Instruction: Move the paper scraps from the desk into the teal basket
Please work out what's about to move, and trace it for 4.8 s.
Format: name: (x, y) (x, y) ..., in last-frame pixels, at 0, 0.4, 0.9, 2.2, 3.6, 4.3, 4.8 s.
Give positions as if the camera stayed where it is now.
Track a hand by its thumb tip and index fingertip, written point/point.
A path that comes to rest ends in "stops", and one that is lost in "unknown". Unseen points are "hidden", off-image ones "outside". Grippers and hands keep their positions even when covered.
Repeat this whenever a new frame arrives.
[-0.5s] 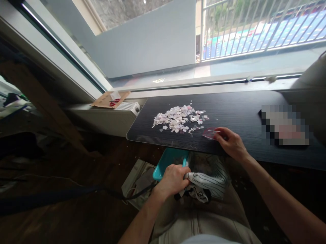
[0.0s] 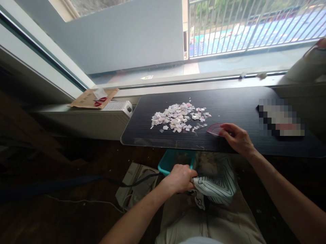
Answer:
teal plastic basket: (176, 161) (185, 164) (189, 166) (190, 165) (164, 164) (168, 164) (174, 164)
bin lined with a patterned white bag: (213, 178) (227, 178) (234, 184) (236, 186) (203, 170) (210, 173) (218, 175)
translucent pink plastic scraper: (215, 129) (215, 131) (202, 130) (197, 136) (205, 124) (208, 129) (204, 132)
left hand: (196, 185)/(193, 180) (205, 190)/(202, 188) (211, 195)/(206, 192) (211, 194)/(207, 190) (183, 179)/(181, 181) (188, 181)/(187, 181) (194, 185)/(193, 185)
right hand: (221, 131)/(220, 127) (221, 132)/(219, 128) (209, 132)/(205, 129) (203, 137)/(200, 134) (213, 125)/(209, 121) (215, 130)/(211, 127) (211, 132)/(207, 129)

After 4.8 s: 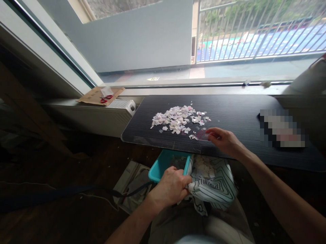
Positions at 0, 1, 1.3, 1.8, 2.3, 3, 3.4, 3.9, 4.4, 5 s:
teal plastic basket: (170, 165) (176, 167) (176, 167) (178, 167) (153, 165) (154, 166) (153, 165) (178, 167) (184, 167) (182, 167)
bin lined with a patterned white bag: (212, 180) (220, 184) (220, 183) (222, 185) (193, 176) (194, 176) (193, 174) (221, 187) (228, 189) (228, 189)
translucent pink plastic scraper: (202, 136) (196, 138) (194, 136) (193, 136) (197, 139) (197, 147) (196, 145) (203, 136) (196, 139) (197, 130)
left hand: (187, 188)/(186, 188) (194, 193)/(193, 189) (194, 193)/(193, 189) (197, 195)/(194, 189) (171, 186)/(172, 187) (172, 184)/(172, 186) (171, 184)/(170, 186) (196, 195)/(193, 192) (203, 196)/(200, 190) (202, 196)/(198, 191)
right hand: (209, 136)/(206, 133) (203, 138)/(199, 136) (201, 134)/(198, 131) (199, 137)/(195, 134) (206, 140)/(202, 139) (206, 149)/(201, 146) (203, 148)/(199, 145) (210, 138)/(206, 135) (204, 138)/(201, 136) (204, 133)/(200, 130)

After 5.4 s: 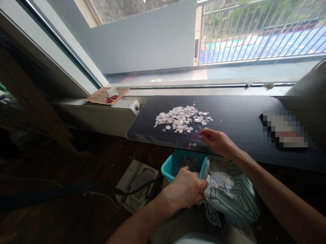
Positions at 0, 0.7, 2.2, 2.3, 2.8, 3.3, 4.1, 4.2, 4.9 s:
teal plastic basket: (184, 165) (182, 165) (176, 164) (177, 164) (156, 164) stops
bin lined with a patterned white bag: (230, 188) (227, 186) (219, 183) (219, 183) (194, 172) (194, 173) stops
translucent pink plastic scraper: (197, 136) (194, 143) (188, 141) (186, 145) (194, 126) (200, 134) (196, 133) (195, 138) (195, 144)
left hand: (203, 194)/(201, 190) (200, 193)/(198, 189) (195, 190)/(193, 185) (195, 191)/(193, 185) (172, 182)/(173, 183) stops
right hand: (203, 138)/(200, 136) (201, 143)/(198, 142) (195, 142)/(191, 142) (194, 146)/(190, 145) (199, 130)/(196, 128) (207, 133)/(203, 130) (202, 135)/(200, 133) (201, 139)/(199, 137) (201, 144)/(198, 143)

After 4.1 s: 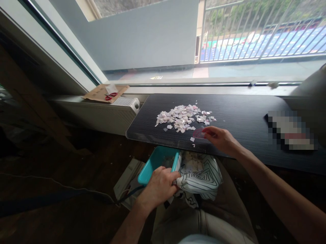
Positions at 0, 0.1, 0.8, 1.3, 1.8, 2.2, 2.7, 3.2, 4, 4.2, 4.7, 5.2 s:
translucent pink plastic scraper: (199, 134) (198, 138) (198, 145) (195, 126) (195, 127) (190, 128) (195, 127) (196, 126) (197, 127) (197, 126) (196, 126) (199, 127)
right hand: (206, 135)/(203, 133) (204, 139)/(202, 137) (204, 145)/(201, 144) (199, 127)/(196, 125) (201, 129)/(198, 127) (197, 130)/(193, 129) (200, 128)/(197, 126) (202, 128)/(199, 126) (203, 129)/(200, 127) (204, 129)/(201, 127) (202, 128)/(199, 127) (205, 127)/(202, 126)

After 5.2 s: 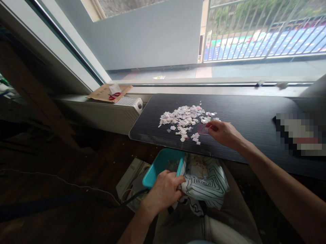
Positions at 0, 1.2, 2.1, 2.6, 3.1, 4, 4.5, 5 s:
translucent pink plastic scraper: (203, 129) (199, 127) (197, 134) (201, 136) (200, 139) (211, 130) (207, 129) (200, 128)
right hand: (209, 129)/(206, 128) (205, 129)/(202, 128) (205, 135)/(201, 135) (208, 136)/(205, 135) (208, 138)/(205, 138) (217, 132)/(214, 129) (214, 131)/(212, 129) (206, 130)/(203, 129)

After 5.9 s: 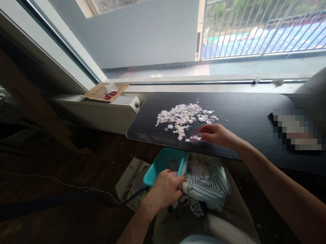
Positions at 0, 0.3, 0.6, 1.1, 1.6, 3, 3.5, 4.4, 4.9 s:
bin lined with a patterned white bag: (206, 180) (206, 180) (206, 180) (206, 180) (207, 181) (207, 181) (207, 181) (210, 182) (212, 183)
translucent pink plastic scraper: (196, 136) (200, 132) (205, 132) (202, 131) (204, 131) (205, 132) (205, 134) (206, 136) (208, 139)
right hand: (201, 135)/(198, 135) (206, 132)/(204, 132) (212, 132)/(210, 131) (208, 132)/(206, 131) (210, 132)/(208, 131) (210, 131)/(209, 131) (212, 133)/(210, 133) (213, 137)/(210, 136) (215, 139)/(211, 138)

